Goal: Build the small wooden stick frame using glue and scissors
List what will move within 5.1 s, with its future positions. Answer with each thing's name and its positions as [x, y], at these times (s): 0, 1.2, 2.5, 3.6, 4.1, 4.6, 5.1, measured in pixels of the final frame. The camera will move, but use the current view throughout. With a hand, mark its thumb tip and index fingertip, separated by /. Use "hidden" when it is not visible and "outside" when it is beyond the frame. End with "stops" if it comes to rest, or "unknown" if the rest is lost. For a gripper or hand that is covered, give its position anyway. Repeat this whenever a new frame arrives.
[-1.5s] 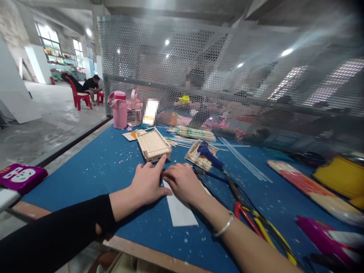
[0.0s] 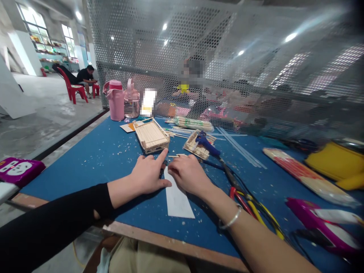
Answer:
left hand: [171, 183]/[166, 148] [172, 177]/[169, 153] [170, 180]/[169, 151] [171, 162]/[173, 165] [172, 162]/[170, 165] [172, 182]/[174, 151] [172, 182]/[173, 154]
right hand: [169, 168]/[168, 171] [171, 162]/[170, 169] [175, 166]/[175, 171] [174, 160]/[170, 162] [173, 161]/[171, 168] [181, 166]/[177, 170] [175, 165]/[174, 169]

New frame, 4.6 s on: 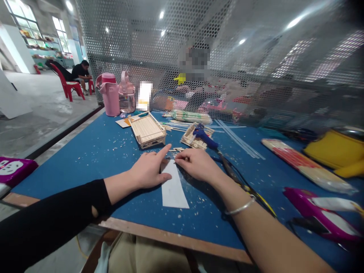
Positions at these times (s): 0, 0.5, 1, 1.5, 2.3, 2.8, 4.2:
wooden stick frame: [148, 130] [148, 130] [148, 130] [148, 130] [158, 121] [178, 134] [171, 128]
short wooden stick: [174, 159] hidden hidden hidden [180, 146] [179, 143] [169, 141]
left hand: [169, 177]/[170, 145] [169, 177]/[170, 148] [170, 177]/[169, 148] [170, 177]/[172, 151] [150, 124]/[144, 116] [167, 139]/[159, 125] [165, 139]/[151, 121]
right hand: [178, 160]/[174, 164] [172, 159]/[171, 163] [174, 160]/[173, 164] [176, 151]/[174, 156] [182, 144]/[182, 148] [185, 140]/[185, 143] [175, 140]/[175, 143]

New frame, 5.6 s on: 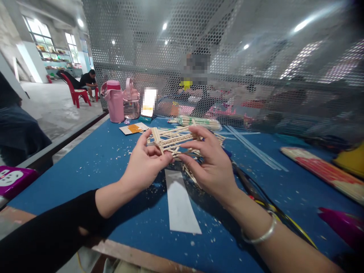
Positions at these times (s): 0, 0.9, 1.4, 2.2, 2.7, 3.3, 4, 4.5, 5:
wooden stick frame: [175, 141] [176, 141] [175, 140] [175, 140] [176, 141] [181, 139] [181, 141] [182, 146] [183, 145]
blue hot glue gun: [226, 152] [226, 152] [226, 152] [226, 152] [226, 152] [226, 152] [213, 139] [274, 117] [213, 137]
left hand: [175, 154]/[154, 130] [173, 152]/[153, 130] [173, 153]/[154, 130] [174, 153]/[154, 130] [172, 147]/[158, 130] [165, 140]/[162, 134] [166, 141]/[160, 140] stops
right hand: [180, 153]/[179, 147] [178, 153]/[170, 153] [177, 153]/[170, 152] [180, 155]/[176, 149] [182, 152]/[174, 152] [210, 150]/[211, 155] [212, 145]/[209, 142] [238, 124]/[242, 120] [221, 146]/[221, 139]

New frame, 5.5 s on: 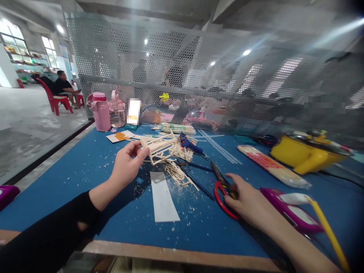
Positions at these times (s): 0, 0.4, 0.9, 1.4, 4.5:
red-handled scissors: [219, 186] [220, 190] [218, 192] [214, 185] [204, 190]
right hand: [226, 193]/[224, 178] [233, 208]/[224, 180] [225, 200]/[213, 185] [223, 190]/[210, 183] unknown

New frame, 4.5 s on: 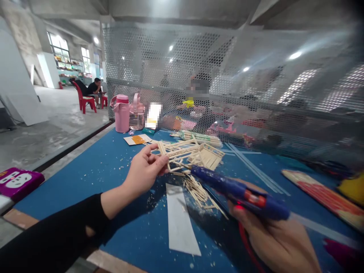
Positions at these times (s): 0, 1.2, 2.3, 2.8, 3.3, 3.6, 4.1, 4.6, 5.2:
blue hot glue gun: hidden [236, 202] [236, 205] [231, 206] [231, 206] [230, 206] [226, 207] [263, 207] [225, 138]

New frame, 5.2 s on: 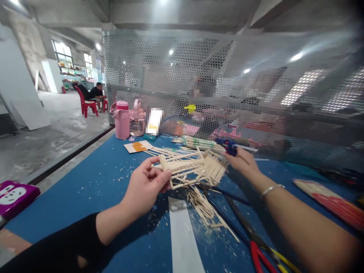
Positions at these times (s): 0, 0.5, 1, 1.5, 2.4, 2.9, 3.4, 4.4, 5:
blue hot glue gun: [229, 146] [254, 165] [227, 159] [224, 172] stops
white paper strip: [184, 239] [184, 239] [184, 239] [184, 239] [179, 242] stops
wooden stick tray panel: [214, 168] [225, 180] stops
left hand: [175, 170]/[163, 163] [174, 170]/[162, 162] [172, 171]/[163, 161] [171, 170]/[163, 160] [173, 174]/[166, 163] [174, 180]/[164, 159] [172, 177]/[163, 156] [171, 176]/[163, 155] [159, 173]/[156, 169]
right hand: [220, 149]/[226, 157] [247, 167]/[251, 169] [230, 171]/[232, 162] [188, 222]/[181, 225] [189, 218]/[190, 226] [201, 203]/[193, 205] [186, 180]/[179, 185] [205, 166]/[210, 166] [191, 176]/[197, 185]

